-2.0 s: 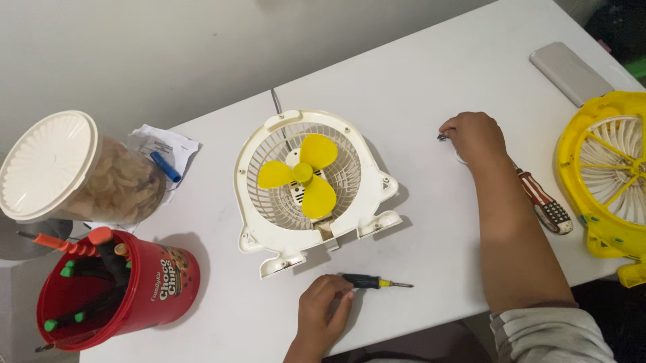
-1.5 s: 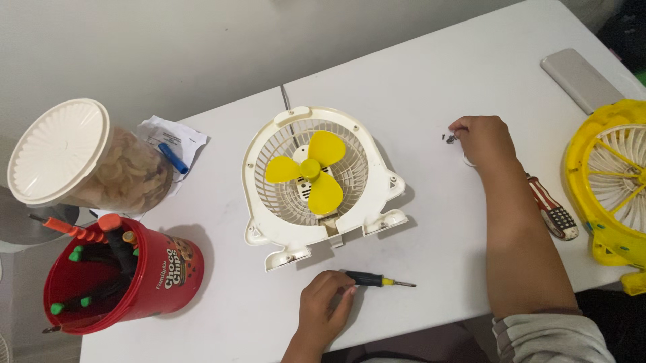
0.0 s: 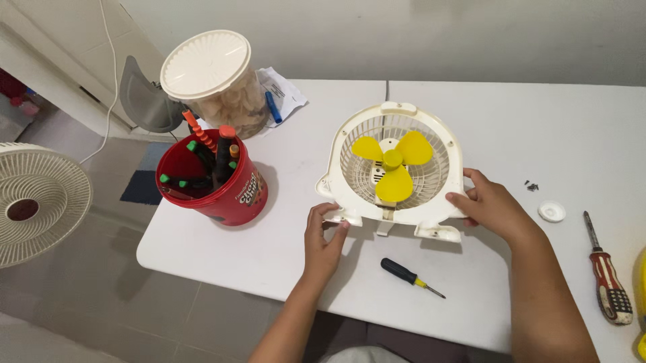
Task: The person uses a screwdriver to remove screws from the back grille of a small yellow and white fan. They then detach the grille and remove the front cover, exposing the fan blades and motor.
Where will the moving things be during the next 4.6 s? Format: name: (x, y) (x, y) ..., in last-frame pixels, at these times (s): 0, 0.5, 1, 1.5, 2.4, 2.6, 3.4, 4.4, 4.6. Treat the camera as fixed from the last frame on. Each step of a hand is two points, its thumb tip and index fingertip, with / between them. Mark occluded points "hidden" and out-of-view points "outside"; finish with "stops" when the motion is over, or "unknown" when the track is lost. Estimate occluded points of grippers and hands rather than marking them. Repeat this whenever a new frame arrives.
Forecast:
small white fan housing with grille: (392, 171) (390, 186) (382, 202) (380, 203) (382, 181) stops
yellow three-blade propeller: (393, 159) (389, 175) (382, 192) (379, 193) (383, 185) (381, 182) (380, 177) (386, 183) (388, 180)
black and yellow screwdriver: (410, 276) (410, 276) hidden hidden (437, 203) (403, 205) (383, 219) hidden hidden
left hand: (346, 223)/(338, 207) (338, 234)/(330, 226) (330, 256)/(323, 247) (328, 265)/(320, 247) (360, 199)/(378, 181) (360, 204)/(376, 185) (360, 206)/(374, 180) (369, 197)/(379, 181) (371, 194)/(381, 177)
right hand: (446, 194)/(461, 175) (418, 308)/(423, 288) (423, 336)/(417, 315) (393, 289)/(391, 270) (428, 216)/(439, 187) (396, 211)/(408, 186) (382, 222)/(376, 206) (379, 219)/(390, 213) (381, 214)/(384, 200)

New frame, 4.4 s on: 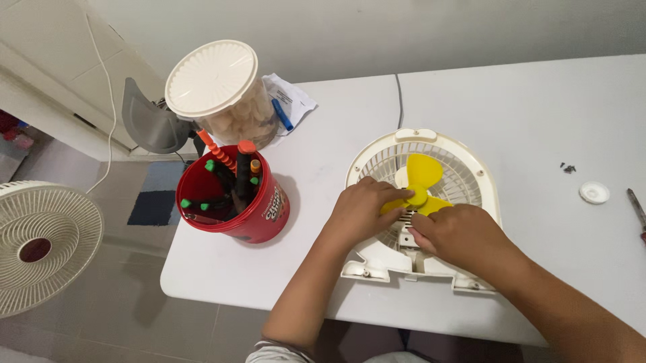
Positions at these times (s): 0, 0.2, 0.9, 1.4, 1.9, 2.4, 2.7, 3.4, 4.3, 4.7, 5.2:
yellow three-blade propeller: (417, 196) (418, 192) (416, 185) stops
left hand: (401, 213)/(409, 194) (402, 209)/(410, 190) (404, 206)/(410, 185) (404, 206)/(410, 185) (404, 206)/(409, 185) (402, 208)/(407, 187) (407, 239)/(402, 234) (407, 243)/(407, 228) (406, 242)/(406, 230) (403, 243)/(406, 226) (400, 242)/(405, 224)
right hand: (414, 236)/(425, 227) (416, 230)/(416, 214) (414, 218)/(431, 213) (416, 229)/(421, 217) (418, 235)/(416, 218) (422, 237)/(416, 215) (424, 238)/(416, 224) (425, 234)/(414, 218) (421, 230)/(409, 207) (416, 232)/(405, 215) (421, 235)/(411, 213)

